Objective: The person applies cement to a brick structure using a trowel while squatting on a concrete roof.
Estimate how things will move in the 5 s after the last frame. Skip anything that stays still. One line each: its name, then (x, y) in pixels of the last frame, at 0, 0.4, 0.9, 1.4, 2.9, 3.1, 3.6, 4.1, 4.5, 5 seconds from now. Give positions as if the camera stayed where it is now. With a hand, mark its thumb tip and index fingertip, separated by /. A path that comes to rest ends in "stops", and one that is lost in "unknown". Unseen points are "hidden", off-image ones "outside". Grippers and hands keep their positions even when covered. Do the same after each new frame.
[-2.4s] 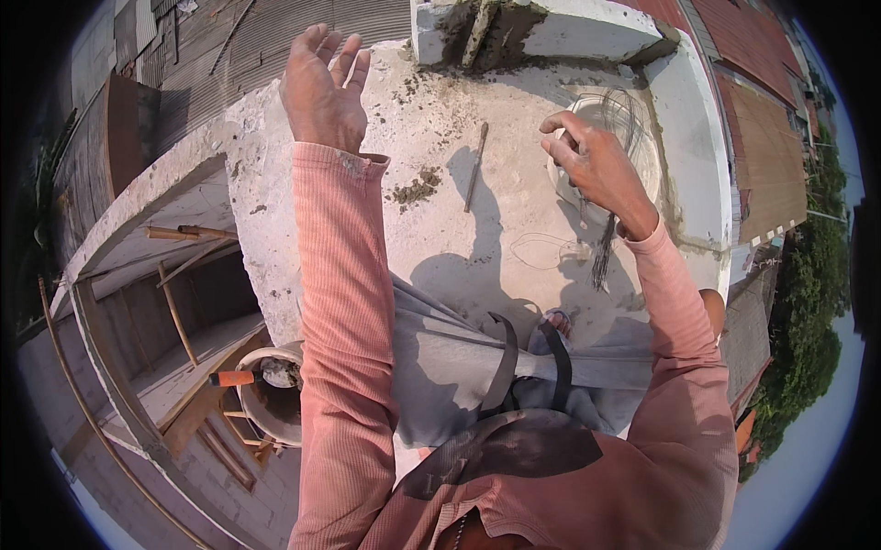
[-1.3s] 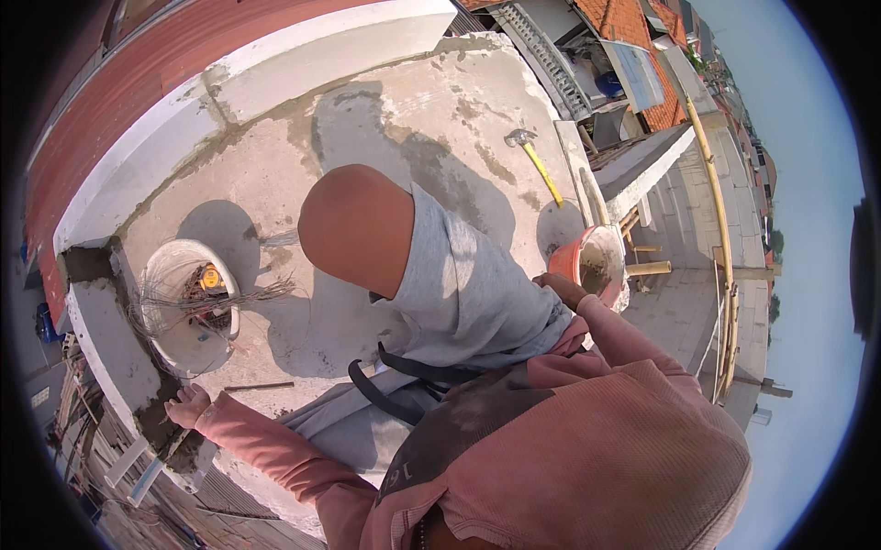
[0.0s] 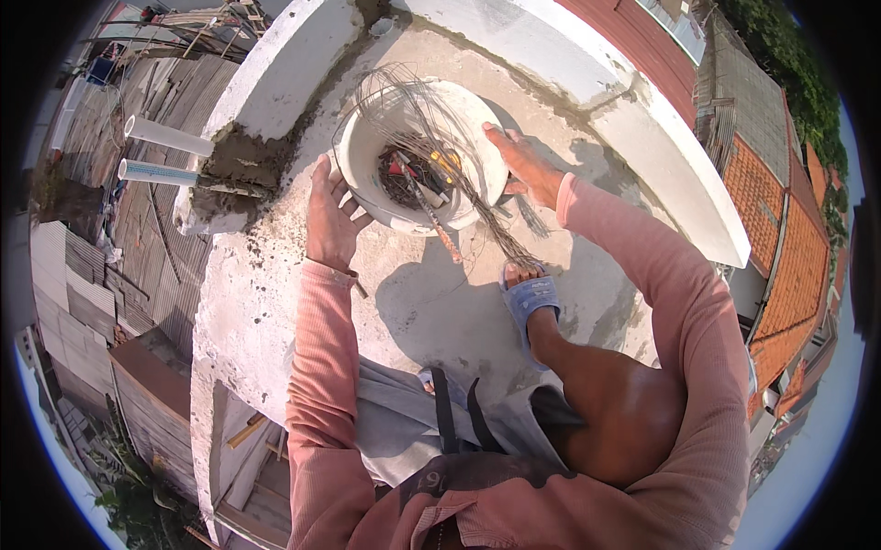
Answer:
white bucket with tools and wire: (421, 155) (610, 216) (643, 277) hidden hidden hidden hidden hidden hidden hidden
beige mortar bucket: (361, 494) (361, 494) (361, 494) (361, 494) (377, 474) (347, 446) (323, 432) (327, 426) (332, 434) (329, 434)
trowel with orange handle: (340, 501) (340, 501) (340, 501) (340, 501) (345, 479) (308, 443) (295, 392) (320, 346) (347, 177) (304, 156)
left hand: (318, 161)/(352, 169) (563, 228)/(561, 229) (620, 299)/(611, 263) outside/(262, 547) (388, 512)/(380, 505) (358, 493)/(350, 484) (306, 479)/(298, 460) (325, 478)/(320, 461) (336, 479)/(325, 464) (335, 479)/(322, 465)
right hand: (489, 129)/(500, 136) (666, 199)/(662, 199) (680, 218)/(690, 225) (358, 274)/(365, 240) (327, 480)/(327, 490) (304, 439)/(300, 436) (297, 380)/(281, 378) (338, 327)/(331, 313) (361, 206)/(377, 186) (303, 167)/(330, 176)

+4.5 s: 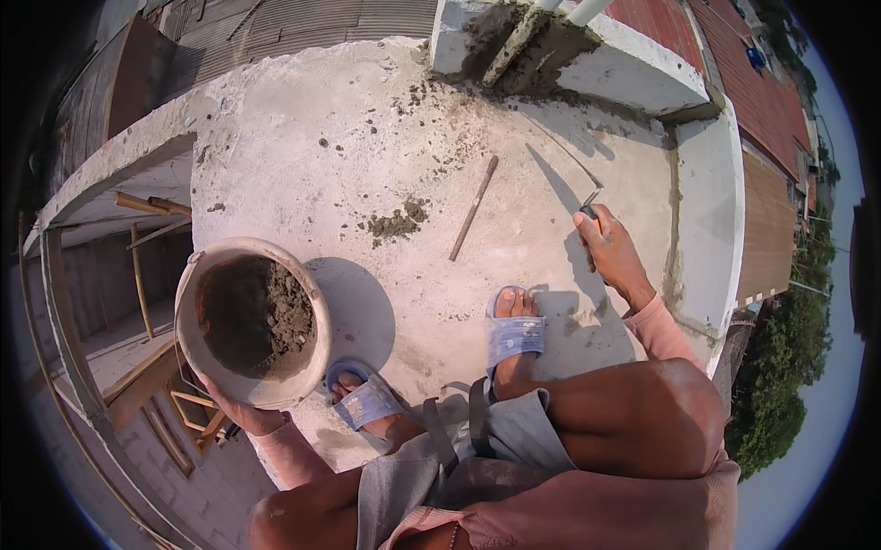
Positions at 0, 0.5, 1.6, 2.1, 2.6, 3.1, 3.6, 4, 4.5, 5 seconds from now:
trowel with orange handle: (596, 188) (601, 140) (570, 135) (604, 117) (611, 134) (613, 111) (622, 138) (567, 133) (622, 141) (594, 123)
right hand: (581, 217)/(586, 216) (601, 145)/(587, 170) (573, 143)/(579, 152) (606, 135)/(617, 149) (610, 148)/(618, 161) (607, 128)/(616, 142) (624, 150)/(621, 174) (574, 140)/(570, 159) (615, 159)/(619, 163) (588, 146)/(598, 153)

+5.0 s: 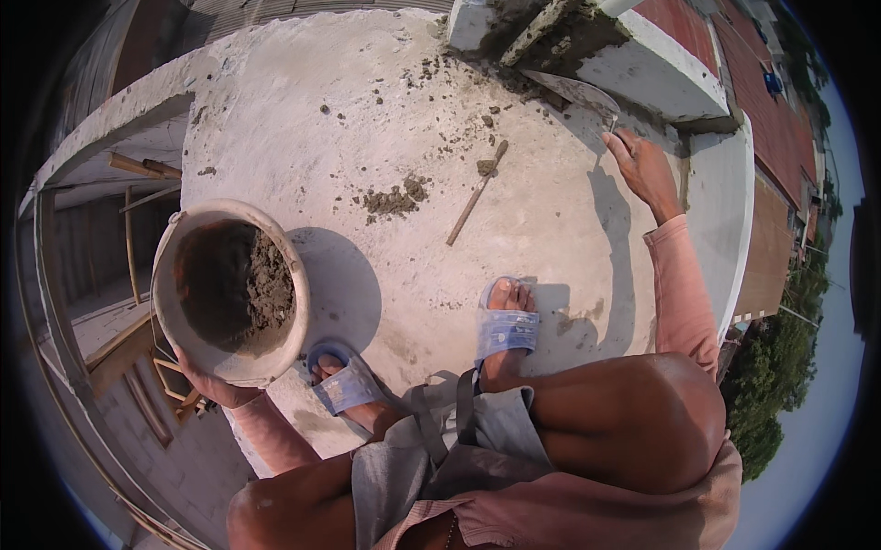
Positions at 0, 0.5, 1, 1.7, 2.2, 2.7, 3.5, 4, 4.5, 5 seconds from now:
trowel with orange handle: (614, 117) (627, 97) (661, 122) (671, 124) (608, 111) (629, 131) (618, 92) (544, 177) (602, 183) (605, 111)
right hand: (609, 138)/(616, 147) (618, 112)/(630, 126) (653, 128)/(660, 144) (667, 132)/(676, 147) (596, 133)/(610, 135) (616, 145)/(624, 149) (611, 124)/(616, 111) (572, 157)/(568, 182) (614, 173)/(616, 186) (613, 124)/(615, 115)

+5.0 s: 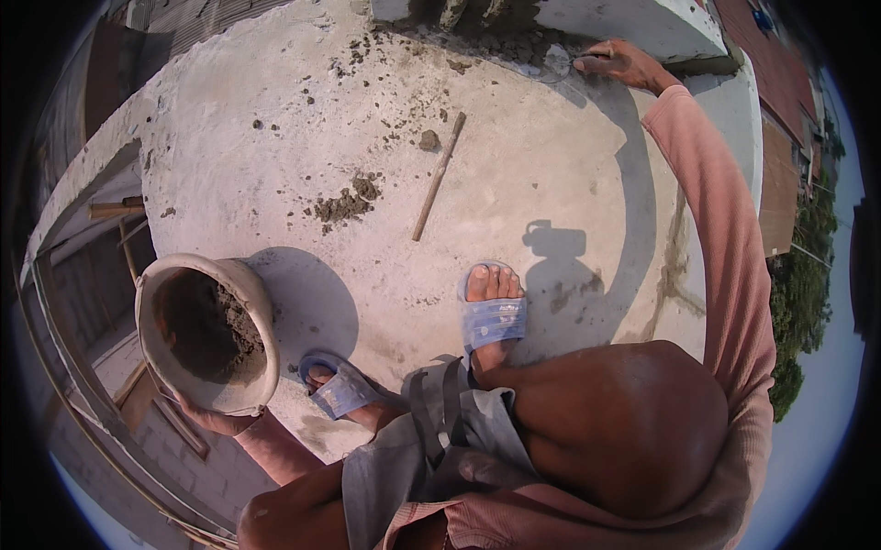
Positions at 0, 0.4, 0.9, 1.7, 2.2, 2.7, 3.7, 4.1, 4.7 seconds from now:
beige mortar bucket: (207, 333) (218, 316) (217, 320) stops
trowel with orange handle: (567, 60) (545, 88) (285, 207) (501, 141) (538, 111) (545, 87) (512, 131) (446, 59) (419, 93)
left hand: (178, 393)/(175, 359) (192, 400)/(178, 368) stops
right hand: (578, 74)/(581, 63) (580, 101)/(580, 90) (343, 262)/(325, 232) (520, 136)/(505, 160) (532, 119)/(537, 144) (530, 95)/(539, 125) (503, 124)/(507, 150) (477, 60)/(447, 91) (443, 84)/(427, 104)

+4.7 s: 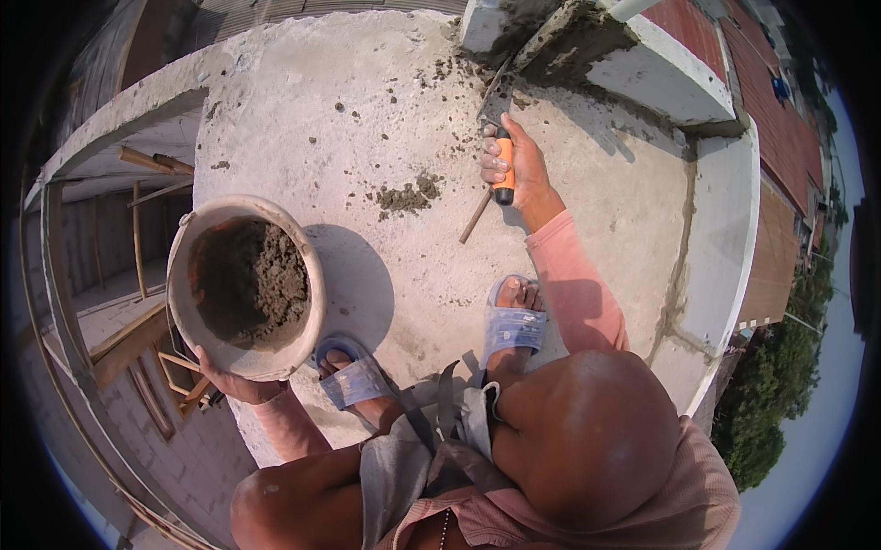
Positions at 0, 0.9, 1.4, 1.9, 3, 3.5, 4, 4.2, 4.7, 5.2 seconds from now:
trowel with orange handle: (489, 118) (520, 131) (522, 145) (600, 124) (584, 139) (574, 136) (595, 150) (592, 149) (603, 128) (643, 109)
right hand: (510, 115)/(494, 128) (547, 123)/(541, 138) (551, 138)/(544, 162) (606, 137)/(587, 136) (578, 148)/(571, 152) (562, 146)/(568, 149) (584, 162)/(593, 167) (582, 161)/(594, 165) (585, 142)/(598, 147) (634, 118)/(642, 129)

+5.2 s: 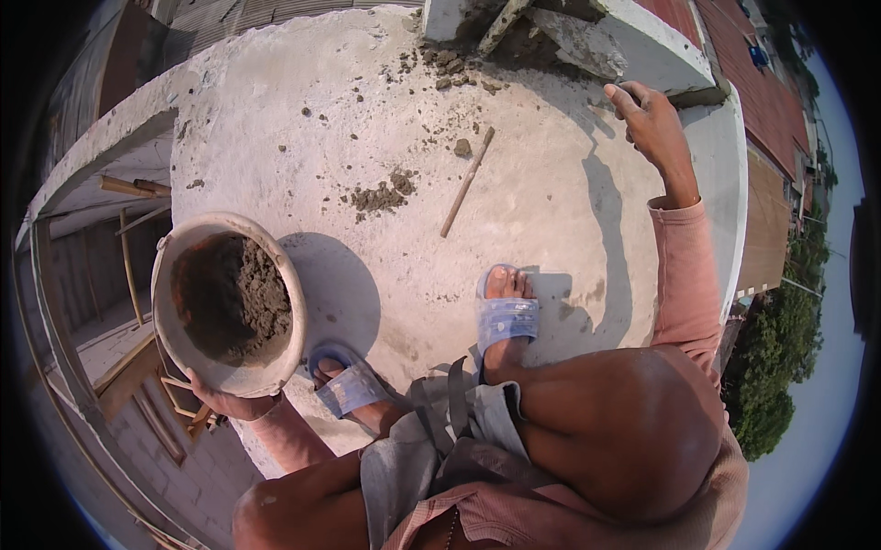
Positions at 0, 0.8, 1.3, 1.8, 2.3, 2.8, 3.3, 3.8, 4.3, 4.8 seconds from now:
trowel with orange handle: (615, 81) (598, 77) (618, 91) (567, 116) (566, 113) (554, 136) (480, 119) (558, 136) (553, 95) (319, 152)
right hand: (607, 91)/(617, 102) (591, 89)/(598, 101) (615, 99)/(613, 110) (560, 124)/(570, 142) (556, 125)/(574, 133) (550, 139)/(565, 150) (516, 102)/(506, 124) (561, 125)/(577, 143) (561, 97)/(566, 99) (382, 200)/(347, 168)

